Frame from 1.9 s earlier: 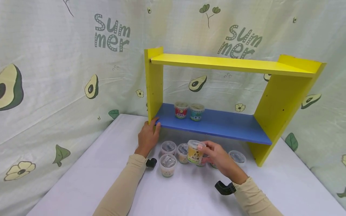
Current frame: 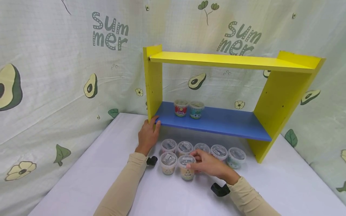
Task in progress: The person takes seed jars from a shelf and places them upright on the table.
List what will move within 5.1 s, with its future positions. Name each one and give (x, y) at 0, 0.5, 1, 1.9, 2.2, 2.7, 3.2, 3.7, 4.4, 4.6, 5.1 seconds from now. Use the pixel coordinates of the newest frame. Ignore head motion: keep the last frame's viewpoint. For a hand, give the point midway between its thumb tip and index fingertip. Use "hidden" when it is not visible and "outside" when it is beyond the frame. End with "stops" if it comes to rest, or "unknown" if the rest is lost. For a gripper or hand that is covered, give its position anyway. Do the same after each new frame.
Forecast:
right hand: (190, 163) (190, 163) (190, 164) (194, 158) (195, 157) (199, 153) (203, 147) (210, 136) (221, 121) (219, 118) (212, 112)

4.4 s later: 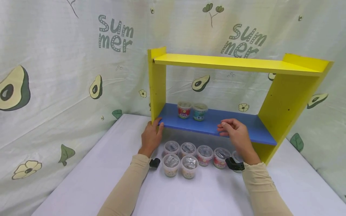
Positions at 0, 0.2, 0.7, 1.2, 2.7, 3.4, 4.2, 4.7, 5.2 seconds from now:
seed jar with teal label: (200, 112) (200, 112) (200, 112) (200, 112) (199, 112) (204, 112) (206, 113) (211, 112) (212, 113)
right hand: (224, 123) (222, 120) (215, 114) (211, 110) (204, 107) (208, 106) (211, 108) (216, 106) (218, 108)

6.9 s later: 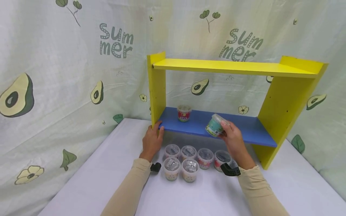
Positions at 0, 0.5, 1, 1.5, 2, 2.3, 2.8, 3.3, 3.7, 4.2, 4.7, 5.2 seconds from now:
seed jar with teal label: (216, 125) (217, 134) (216, 141) (217, 152) (216, 157) (215, 160) (213, 167) (211, 172) stops
right hand: (223, 122) (223, 131) (222, 139) (222, 150) (221, 156) (219, 160) (217, 166) (214, 171) (212, 171) (211, 170) (211, 171) (213, 172)

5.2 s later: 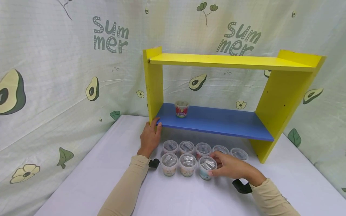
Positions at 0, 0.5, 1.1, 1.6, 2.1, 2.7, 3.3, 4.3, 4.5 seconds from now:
right hand: (211, 168) (214, 165) (217, 155) (216, 144) (212, 123) (199, 110) (187, 103) stops

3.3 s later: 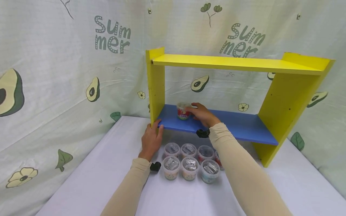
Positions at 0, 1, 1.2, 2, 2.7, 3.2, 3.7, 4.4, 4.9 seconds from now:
seed jar with red label: (184, 111) (186, 111) (186, 112) (202, 114) (222, 123) (232, 133) (235, 147) (235, 161) (234, 170)
right hand: (189, 105) (188, 107) (189, 107) (204, 108) (227, 121) (237, 131) (240, 144) (240, 160) (239, 168)

